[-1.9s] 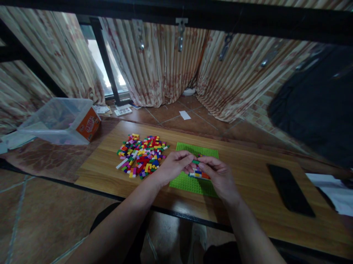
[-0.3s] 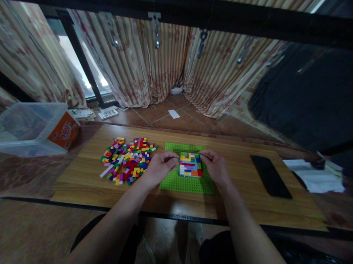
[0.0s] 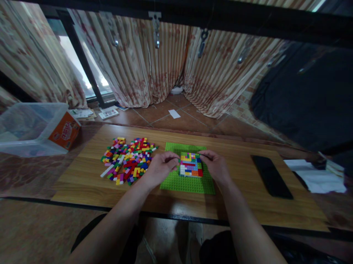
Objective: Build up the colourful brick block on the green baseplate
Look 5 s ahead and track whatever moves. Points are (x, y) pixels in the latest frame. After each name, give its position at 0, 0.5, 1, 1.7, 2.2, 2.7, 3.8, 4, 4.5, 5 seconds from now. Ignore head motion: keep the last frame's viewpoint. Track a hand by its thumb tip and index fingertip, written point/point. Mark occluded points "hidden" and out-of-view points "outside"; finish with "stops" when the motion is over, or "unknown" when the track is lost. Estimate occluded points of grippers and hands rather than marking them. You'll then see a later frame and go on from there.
small green brick: (199, 155) (199, 154) (199, 155) (185, 160) (203, 153) (202, 158) (197, 155) (198, 155) (196, 156) (182, 160)
right hand: (199, 156)/(198, 154) (200, 154)/(198, 154) (199, 154)/(198, 154) (186, 162)/(185, 161) (204, 154)/(200, 151) (202, 158)/(202, 157) (198, 158)/(200, 154) (198, 158)/(200, 154) (198, 156)/(196, 153) (184, 164)/(181, 161)

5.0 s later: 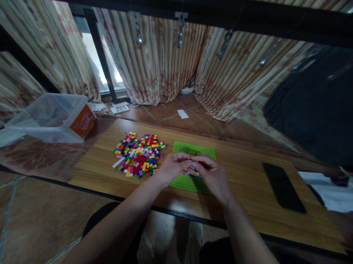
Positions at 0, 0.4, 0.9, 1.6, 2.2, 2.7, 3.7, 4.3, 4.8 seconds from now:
small green brick: (192, 159) (195, 165) (206, 160) (206, 158) hidden hidden hidden hidden hidden
left hand: (197, 162)/(193, 162) (195, 163)/(194, 162) (191, 163)/(192, 163) (191, 165)/(192, 165) (191, 165)/(192, 165) (185, 163)/(188, 164) (179, 154)/(183, 155) (197, 158)/(195, 156) (195, 156)/(193, 162)
right hand: (193, 163)/(190, 160) (196, 164)/(194, 164) (207, 161)/(205, 161) (209, 159)/(206, 157) (205, 154)/(206, 152) (204, 155)/(203, 154) (212, 152)/(207, 152) (194, 162)/(190, 159) (207, 158)/(207, 159)

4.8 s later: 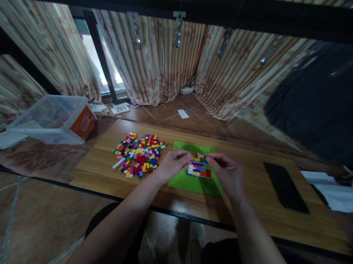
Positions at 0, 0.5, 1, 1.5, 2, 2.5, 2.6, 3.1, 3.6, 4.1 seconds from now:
small green brick: (206, 157) (215, 156) (206, 159) (207, 158) (206, 158) (206, 157) (206, 158) hidden hidden hidden
small yellow brick: hidden hidden hidden hidden hidden hidden hidden (171, 156) (170, 156) (188, 155)
left hand: (195, 156)/(193, 162) (193, 157)/(191, 162) (191, 158)/(191, 162) (190, 159)/(191, 161) (189, 160)/(190, 162) (188, 162)/(190, 163) (188, 162)/(189, 163) (156, 151)/(162, 151) (168, 158)/(171, 158) (189, 156)/(188, 158)
right hand: (208, 158)/(208, 159) (215, 158)/(214, 157) (209, 159)/(207, 159) (207, 159)/(207, 157) (208, 157)/(208, 155) (206, 157)/(207, 156) (206, 157)/(207, 156) (217, 151)/(213, 155) (215, 152)/(211, 155) (203, 159)/(201, 157)

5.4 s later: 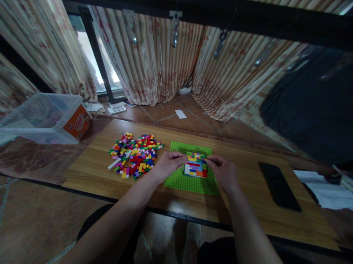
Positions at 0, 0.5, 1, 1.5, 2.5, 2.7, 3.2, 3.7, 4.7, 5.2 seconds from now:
small red brick: hidden hidden hidden hidden (164, 159) (172, 158) (188, 160) hidden hidden hidden
left hand: (191, 159)/(190, 163) (190, 160)/(189, 165) (190, 161)/(189, 165) (169, 152)/(170, 154) (161, 163)/(166, 167) (170, 161)/(174, 163) (186, 164)/(191, 164) (189, 164)/(193, 159) (185, 162)/(189, 164) (184, 163)/(188, 164)
right hand: (206, 159)/(205, 159) (210, 156)/(207, 157) (205, 155)/(203, 157) (207, 155)/(204, 157) (212, 152)/(207, 156) (207, 155)/(202, 156) (188, 162)/(188, 164) (208, 155)/(205, 156) (202, 158)/(199, 160) (208, 158)/(206, 159)

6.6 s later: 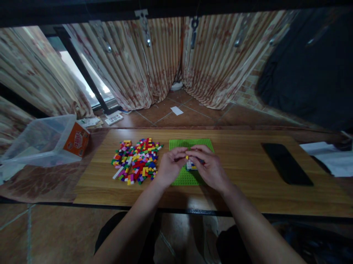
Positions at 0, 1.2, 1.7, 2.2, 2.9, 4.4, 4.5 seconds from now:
small yellow brick: (187, 157) (203, 153) hidden hidden hidden hidden hidden
left hand: (190, 160)/(189, 151) (186, 159)/(187, 155) (185, 159)/(187, 155) (185, 162)/(190, 161) (192, 169)/(189, 158) (189, 156)/(188, 158) (191, 157)/(191, 158)
right hand: (192, 157)/(184, 155) (205, 153)/(202, 153) (209, 148)/(207, 147) (203, 149)/(203, 147) (207, 145)/(201, 149) (192, 156)/(191, 153) (193, 156)/(192, 155)

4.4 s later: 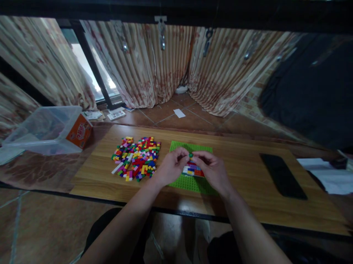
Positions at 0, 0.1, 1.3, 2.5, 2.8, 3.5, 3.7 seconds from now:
small green brick: (191, 155) (192, 156) (205, 160) hidden hidden hidden hidden
right hand: (192, 158)/(191, 156) (193, 159)/(192, 157) (204, 162)/(205, 162) (203, 156)/(203, 158) (203, 156)/(203, 157) (194, 160)/(190, 160) (195, 160)/(191, 160)

